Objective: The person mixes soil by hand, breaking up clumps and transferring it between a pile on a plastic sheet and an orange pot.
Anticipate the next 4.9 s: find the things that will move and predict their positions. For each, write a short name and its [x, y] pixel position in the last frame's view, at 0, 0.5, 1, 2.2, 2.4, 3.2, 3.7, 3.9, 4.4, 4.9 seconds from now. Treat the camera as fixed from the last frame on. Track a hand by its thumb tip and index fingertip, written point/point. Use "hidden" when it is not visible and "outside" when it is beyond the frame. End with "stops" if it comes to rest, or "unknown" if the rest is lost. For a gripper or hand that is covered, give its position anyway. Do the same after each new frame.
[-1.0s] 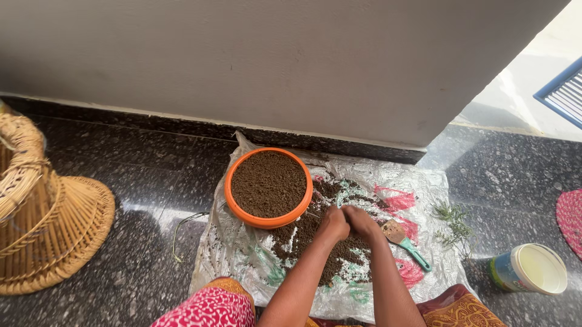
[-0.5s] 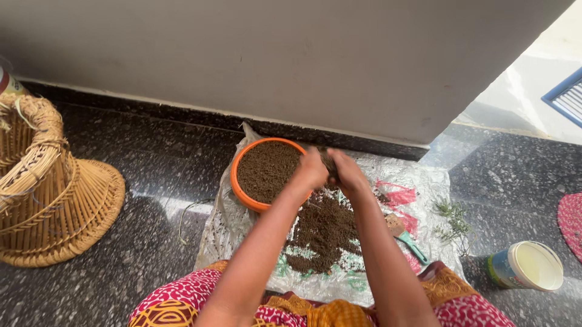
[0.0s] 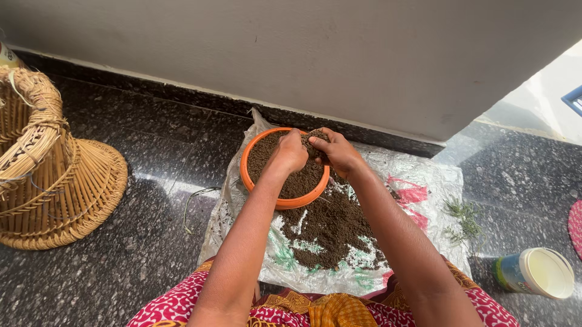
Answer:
handful of dark brown soil: [312, 144] [302, 147] [297, 140] [272, 139] [272, 141] [292, 163] [299, 161] [294, 166] [294, 159] [294, 159]
left hand: [302, 149]/[299, 140] [298, 149]/[290, 149] [282, 149]/[286, 137] [272, 140]/[264, 150] [267, 146]/[270, 147] [281, 164]/[280, 158] [296, 154]/[295, 162] [289, 155]/[293, 160] [278, 142]/[288, 145] [287, 142]/[281, 146]
right hand: [310, 137]/[309, 139] [302, 147]/[302, 149] [309, 134]/[306, 132] [281, 133]/[276, 131] [279, 136]/[274, 132] [294, 169]/[296, 167] [302, 166]/[302, 165] [294, 191]/[287, 179] [319, 139]/[312, 132] [324, 136]/[316, 131]

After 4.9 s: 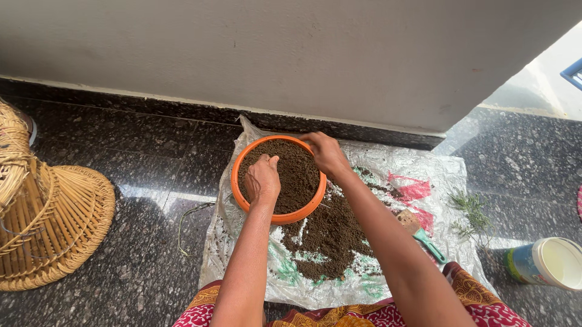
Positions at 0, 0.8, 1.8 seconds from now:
left hand: [274, 158]/[267, 162] [349, 250]/[335, 215] [356, 242]/[351, 229]
right hand: [313, 147]/[304, 142] [344, 222]/[343, 206] [349, 236]/[353, 238]

